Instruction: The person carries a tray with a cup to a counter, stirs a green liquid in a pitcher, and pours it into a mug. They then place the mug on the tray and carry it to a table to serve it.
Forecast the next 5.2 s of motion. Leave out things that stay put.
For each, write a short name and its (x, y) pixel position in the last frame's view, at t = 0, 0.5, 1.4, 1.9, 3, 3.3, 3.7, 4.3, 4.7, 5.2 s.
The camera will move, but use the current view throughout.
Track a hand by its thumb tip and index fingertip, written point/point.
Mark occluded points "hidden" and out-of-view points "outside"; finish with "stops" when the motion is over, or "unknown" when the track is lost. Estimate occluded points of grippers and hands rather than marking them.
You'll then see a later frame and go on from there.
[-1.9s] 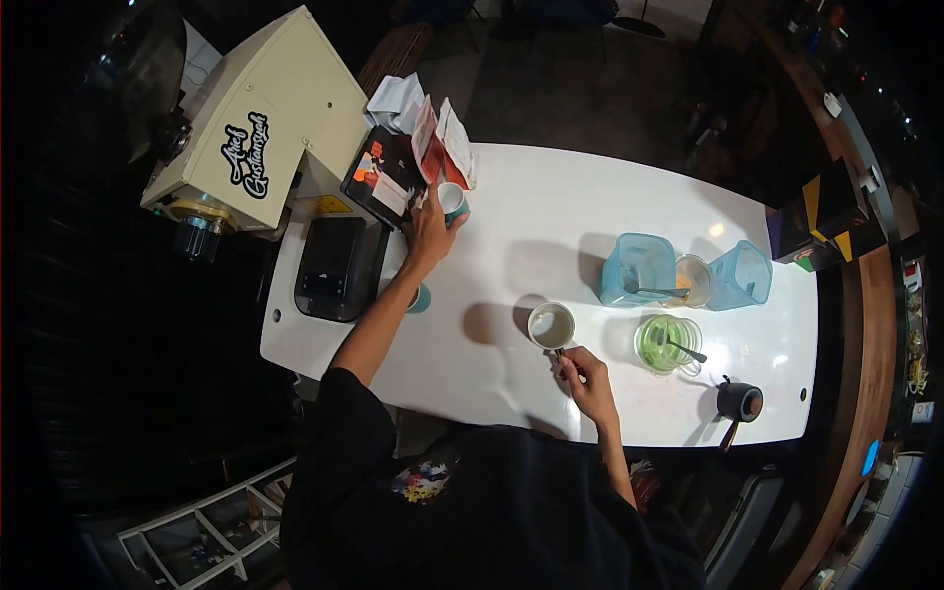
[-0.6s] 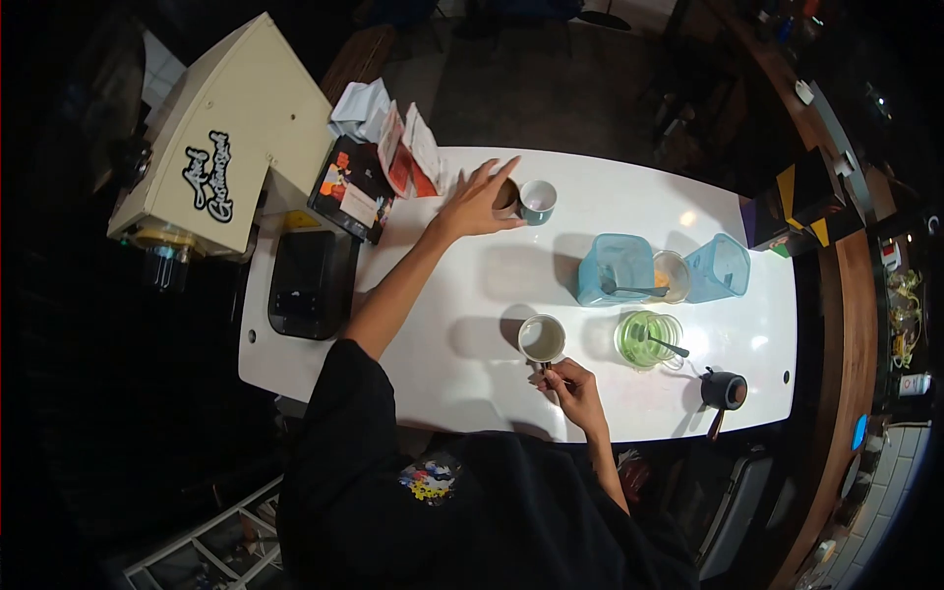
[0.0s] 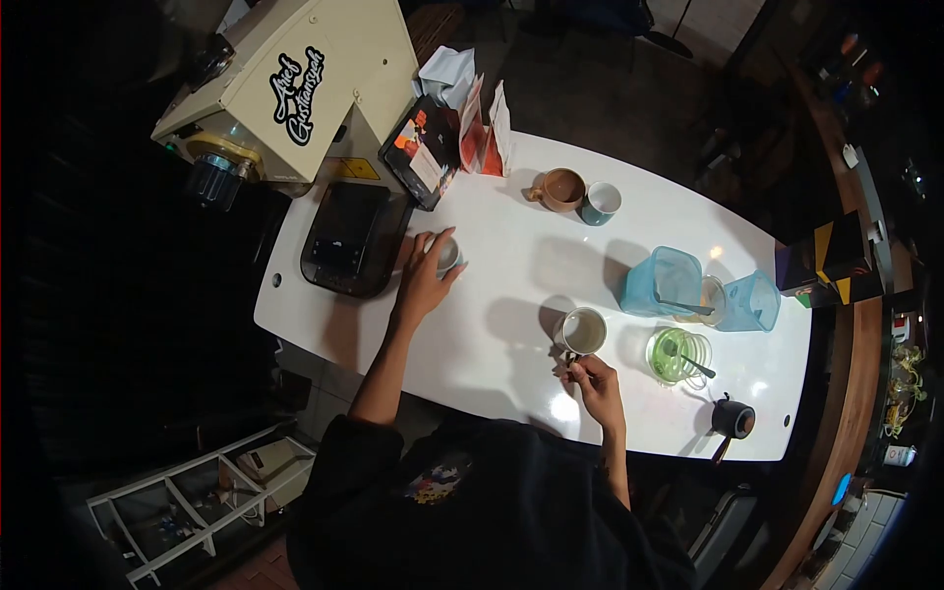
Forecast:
teal cup with white interior: (445, 257) (475, 191) stops
metallic mug with white interior: (581, 332) (581, 331) (597, 335) (626, 353) (633, 366) stops
metal spoon: (696, 364) (696, 364) (696, 364) (695, 365) (692, 370) (679, 367) (680, 370) (683, 374) (681, 378) (673, 375)
left hand: (463, 266)/(454, 226) (496, 195)/(473, 161) (613, 359)/(611, 309) (639, 374)/(642, 329) (645, 392)/(650, 349) stops
right hand: (572, 362)/(564, 366) (573, 362)/(567, 364) (689, 394)/(695, 394) (702, 359)/(696, 374) (690, 375)/(705, 373) (674, 373)/(692, 362) unknown

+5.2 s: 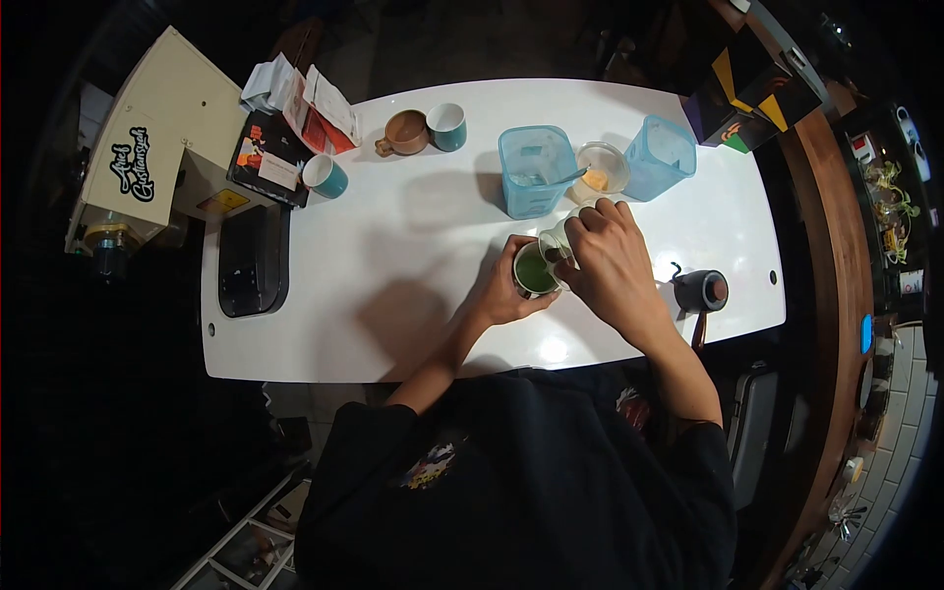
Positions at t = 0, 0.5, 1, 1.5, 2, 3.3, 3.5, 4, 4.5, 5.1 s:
clear glass pitcher: (562, 243) (576, 246) (603, 254) (612, 247) (601, 243) (594, 257) stops
metal spoon: (556, 254) (568, 254) (618, 253) (624, 247) (614, 245) (615, 255) stops
round dark brown serving tray: hidden hidden hidden hidden hidden outside outside outside outside (496, 524)
left hand: (557, 292)/(539, 241) (557, 291)/(541, 240) (559, 293)/(545, 241) (558, 300)/(549, 250) (559, 298)/(549, 247) (406, 503)/(407, 484) (476, 569)/(470, 553) (567, 580)/(561, 572) outside/(561, 582) (500, 562)/(493, 545)
right hand: (566, 265)/(580, 239) (572, 259)/(587, 245) (621, 246)/(633, 255) (635, 240)/(632, 258) (624, 240)/(621, 258) (457, 420)/(463, 422) (467, 504)/(474, 508) (490, 576)/(490, 570) outside/(486, 587) (542, 475)/(528, 469)

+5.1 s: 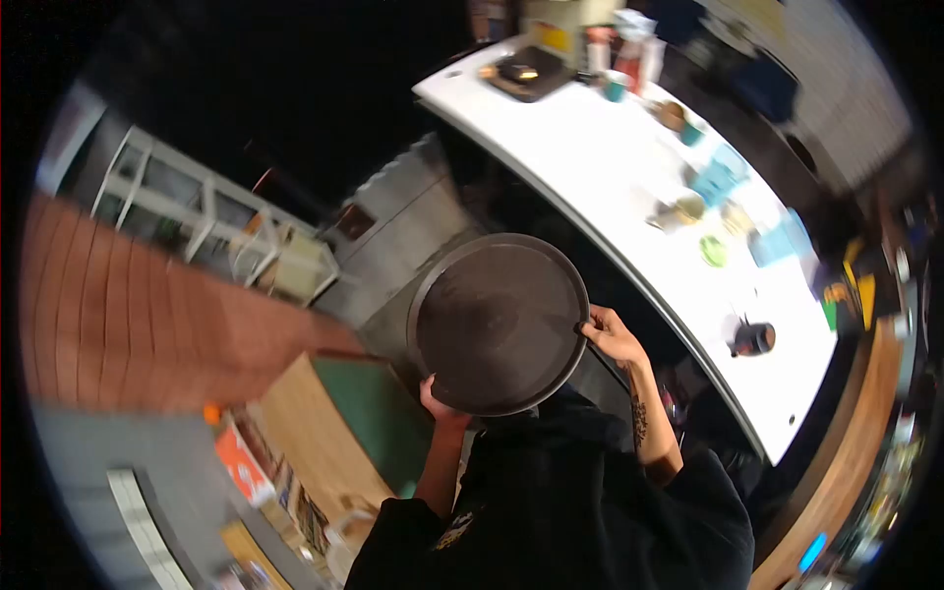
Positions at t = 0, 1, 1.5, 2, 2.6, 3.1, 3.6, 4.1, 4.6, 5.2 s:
metallic mug with white interior: (683, 212) (689, 213) (627, 180) (473, 177) (378, 162) (369, 94) (406, 58) (449, 31) (513, 10) (587, 2)
round dark brown serving tray: (497, 324) (552, 271) (545, 262) (476, 209) (379, 175) (366, 92) (401, 53) (438, 25) (509, 4) outside
left hand: (435, 381)/(451, 361) (482, 300)/(491, 297) (482, 309)/(484, 304) (419, 266)/(424, 257) (327, 226)/(330, 214) (319, 133)/(325, 124) (364, 72)/(369, 74) (425, 20)/(431, 26) outside/(496, 5) outside
right hand: (577, 318)/(567, 311) (674, 220)/(664, 224) (630, 209)/(627, 225) (487, 199)/(488, 211) (412, 119)/(412, 124) (416, 66)/(422, 74) (440, 45)/(437, 52) (471, 38)/(469, 45) (537, 20)/(535, 25) (608, 9)/(603, 12)

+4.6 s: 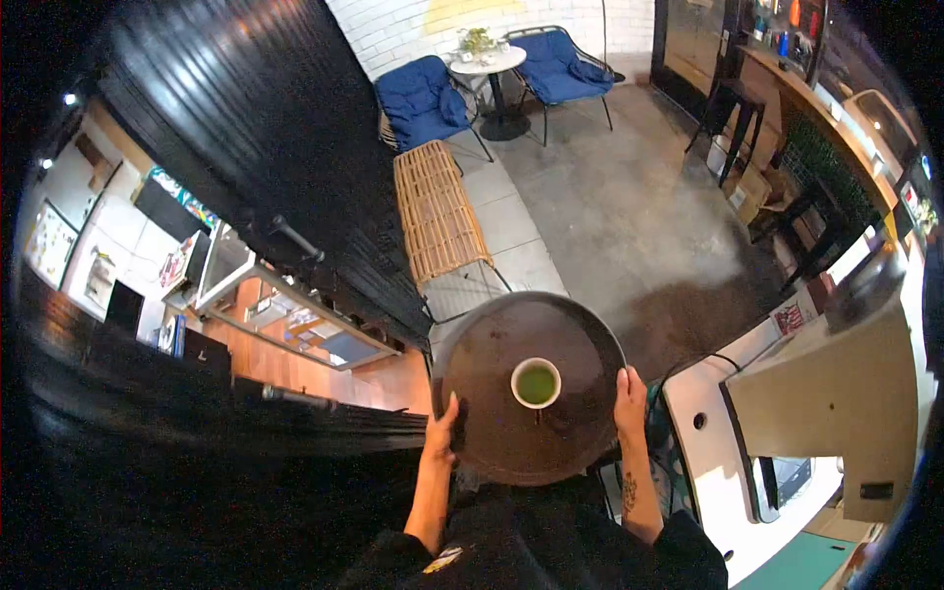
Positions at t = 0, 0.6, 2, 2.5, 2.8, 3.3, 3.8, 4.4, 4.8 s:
metallic mug with white interior: (535, 383) (528, 214) (493, 67) (471, 69) (462, 68) (462, 65) (470, 62) (478, 63) (476, 37)
round dark brown serving tray: (529, 388) (518, 214) (487, 68) (469, 69) (464, 67) (464, 65) (470, 62) (475, 63) (468, 66)
white mug with gold handle: (485, 59) (485, 59) (485, 59) (485, 59) (485, 59) (498, 63) (513, 59) (504, 42) (504, 42)
left hand: (455, 394)/(454, 388) (457, 211)/(458, 223) (454, 75)/(465, 84) (441, 70)/(447, 78) (442, 64)/(447, 76) (444, 59)/(447, 70) (449, 57)/(452, 68) stops
right hand: (623, 367)/(616, 373) (592, 201)/(589, 213) (520, 54)/(519, 58) (497, 50)/(497, 52) (488, 64)/(487, 57) (498, 67)/(495, 63) (511, 64)/(511, 56) (475, 38)/(472, 34) (477, 39)/(474, 35)

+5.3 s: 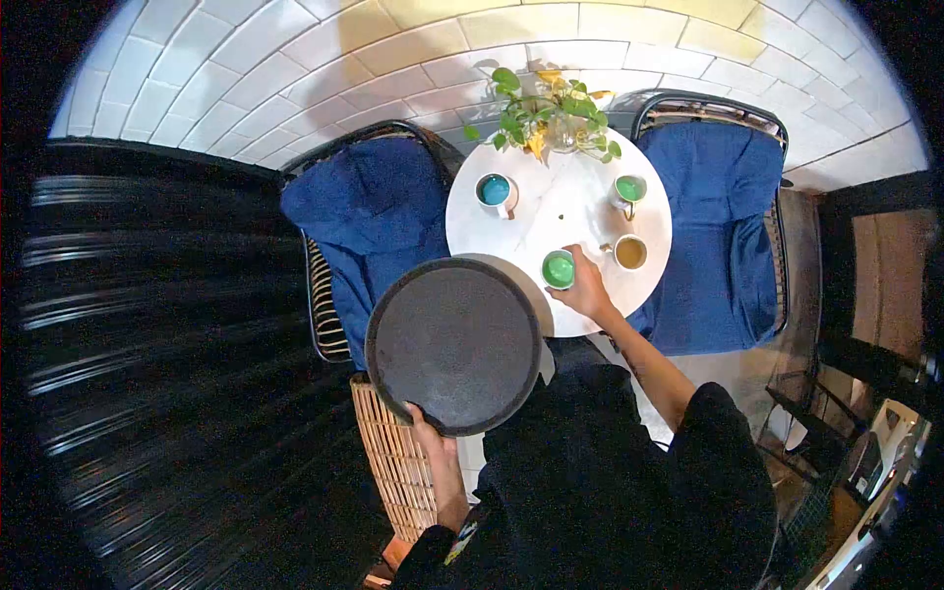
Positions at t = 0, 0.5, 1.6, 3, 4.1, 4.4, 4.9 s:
round dark brown serving tray: (453, 347) (468, 334) (532, 354) (767, 522) (795, 430) (775, 429) (769, 446)
white mug with gold handle: (628, 252) (628, 252) (666, 405) (776, 548) (819, 488) (808, 468) hidden
left hand: (406, 398)/(418, 390) (412, 386)/(426, 376) (442, 364)/(461, 349) (788, 491)/(776, 490) (807, 408)/(795, 406) (784, 410)/(770, 407) (775, 426)/(760, 422)
right hand: (548, 287)/(563, 247) (551, 286)/(559, 253) (648, 412)/(681, 367) (765, 543)/(768, 533) (812, 494)/(809, 491) (800, 472)/(797, 470) (770, 455)/(772, 459)

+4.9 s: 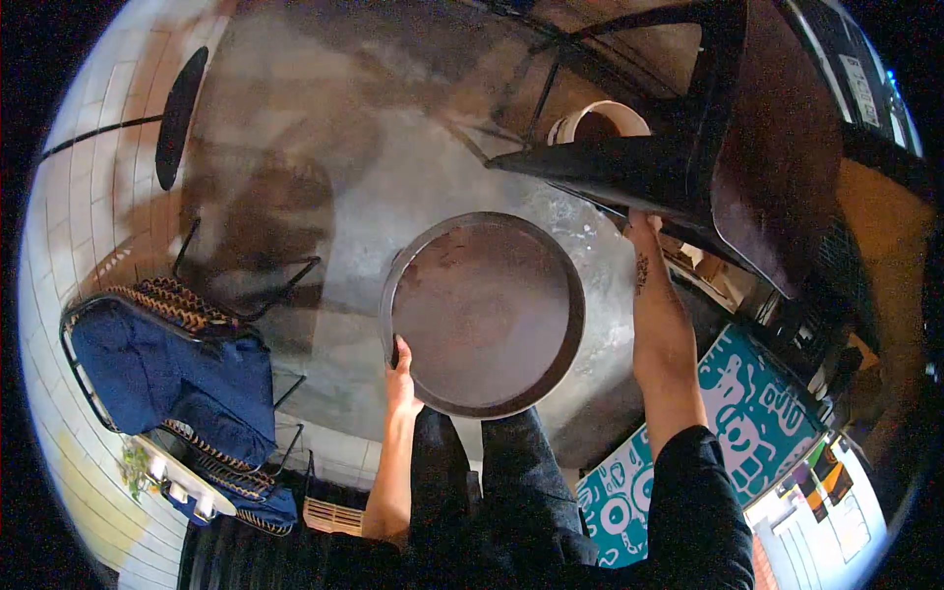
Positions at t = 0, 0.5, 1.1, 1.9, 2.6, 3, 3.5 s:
round dark brown serving tray: (482, 314) (483, 311) (492, 349) (601, 537) (598, 578) (584, 586) outside
white mug with gold handle: hidden hidden (648, 350) (611, 575) (599, 577) (585, 586) outside
left hand: (400, 337)/(404, 329) (399, 330)/(402, 319) (406, 334)/(398, 313) (628, 536)/(616, 517) (633, 567)/(625, 555) (615, 580)/(609, 569) (593, 589)/(590, 579)
right hand: (625, 192)/(639, 190) (644, 200)/(659, 199) (640, 382)/(614, 386) (590, 587)/(590, 579) outside/(558, 589) outside outside

